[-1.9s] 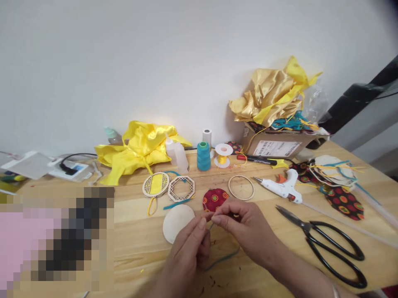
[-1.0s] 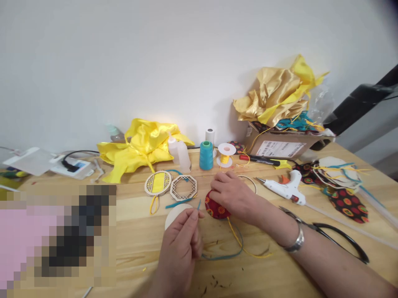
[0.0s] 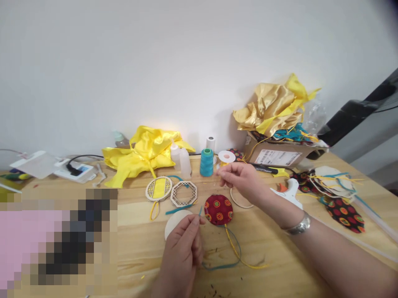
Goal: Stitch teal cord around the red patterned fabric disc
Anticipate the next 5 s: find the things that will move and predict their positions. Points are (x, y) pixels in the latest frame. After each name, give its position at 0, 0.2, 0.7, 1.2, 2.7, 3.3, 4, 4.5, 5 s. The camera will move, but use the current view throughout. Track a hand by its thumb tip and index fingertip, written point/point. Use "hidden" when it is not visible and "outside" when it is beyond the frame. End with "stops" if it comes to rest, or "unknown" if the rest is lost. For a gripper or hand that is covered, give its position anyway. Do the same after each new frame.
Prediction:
teal cord: (223, 266) (223, 266) (223, 268) (216, 257) (218, 251) (220, 251) (221, 251) (219, 234) (243, 184)
needle with thin thread: (217, 173) (213, 157) (231, 51) hidden (227, 196) hidden hidden hidden hidden
left hand: (201, 215)/(202, 225) (201, 214)/(201, 223) (201, 215)/(201, 223) (190, 213)/(195, 213) (210, 215)/(215, 219) (212, 218)/(217, 224) (213, 218)/(219, 231) (216, 219)/(221, 227) (197, 215)/(196, 207)
right hand: (218, 173)/(219, 179) (216, 148)/(217, 154) (285, 14)/(244, 21) (237, 185)/(235, 194) (231, 185)/(234, 205) (214, 213)/(214, 221) (213, 220)/(210, 217) (235, 195)/(230, 204) (263, 147)/(269, 155)

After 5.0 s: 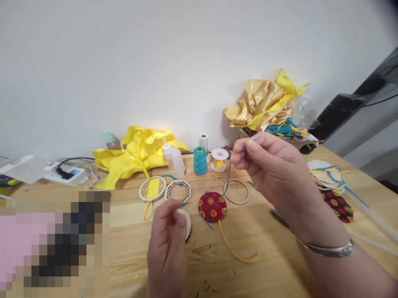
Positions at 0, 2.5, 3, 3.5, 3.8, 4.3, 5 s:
teal cord: (227, 180) (205, 263) (209, 269) (201, 260) (215, 271) stops
left hand: (186, 213)/(185, 206) (207, 236)/(218, 252) (191, 213)/(198, 215) (174, 199)/(199, 206) (176, 196)/(205, 199) (190, 209)/(202, 196) (204, 211)/(210, 221)

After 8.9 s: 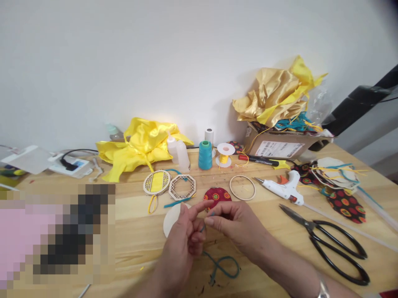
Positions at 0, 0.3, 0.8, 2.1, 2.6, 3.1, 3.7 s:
teal cord: (218, 263) (219, 262) (217, 263) (205, 257) (205, 250) (215, 252) (214, 248)
needle with thin thread: hidden hidden (220, 198) hidden hidden hidden (214, 187)
left hand: (187, 200)/(211, 203) (211, 215)/(216, 221) (204, 212)/(206, 219) (201, 207)/(202, 217) (193, 204)/(202, 210) (212, 215)/(215, 227) (205, 211)/(208, 221)
right hand: (206, 221)/(203, 223) (214, 215)/(218, 225) (227, 195)/(225, 201) unknown

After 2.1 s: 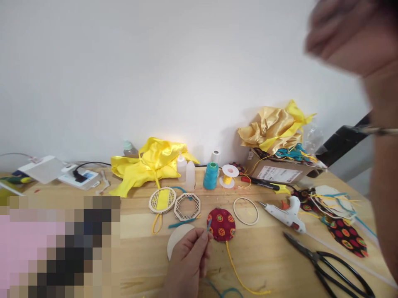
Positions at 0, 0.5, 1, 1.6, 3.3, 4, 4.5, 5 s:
teal cord: (215, 286) (215, 278) (225, 280) (224, 276) (224, 234) (214, 278) (212, 278) (207, 283)
left hand: (211, 229)/(211, 241) (204, 226)/(212, 233) (221, 239)/(223, 252) (214, 234)/(216, 245) (217, 243)/(227, 252) (213, 228)/(216, 234) (210, 226)/(212, 232) (210, 226)/(210, 234)

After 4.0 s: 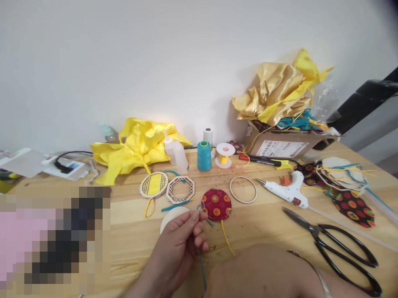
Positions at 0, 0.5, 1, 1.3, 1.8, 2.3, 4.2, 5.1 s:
teal cord: (201, 261) (200, 261) (194, 267) (193, 266) (194, 270) (192, 274) stops
black scissors: (330, 240) (330, 240) (330, 240) (330, 240) (330, 240) (330, 240) (249, 239) (242, 232)
left hand: (202, 211)/(206, 217) (200, 209)/(202, 215) (199, 209)/(200, 217) (202, 214)/(203, 229) (203, 214)/(207, 228) (203, 211)/(208, 215) (206, 215)/(210, 217) (207, 216)/(210, 218)

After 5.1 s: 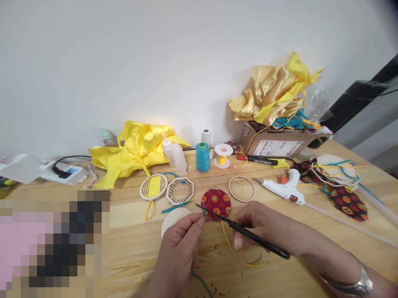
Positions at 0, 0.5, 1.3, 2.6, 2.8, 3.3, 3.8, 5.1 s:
teal cord: (195, 274) (195, 271) (197, 269) (196, 264) (194, 260) (192, 260) (191, 265) (194, 264)
black scissors: (241, 229) (282, 235) (328, 230) stops
left hand: (207, 216)/(210, 217) (200, 213)/(204, 214) (186, 209)/(206, 220) (192, 210)/(195, 218) (192, 210)/(194, 218) (190, 210)/(193, 218) (190, 210)/(194, 219) (189, 209)/(195, 213)
right hand: (230, 245)/(246, 250) (285, 246)/(284, 248) (217, 230)/(207, 202) (209, 224)/(214, 226) (206, 215)/(207, 221) unknown

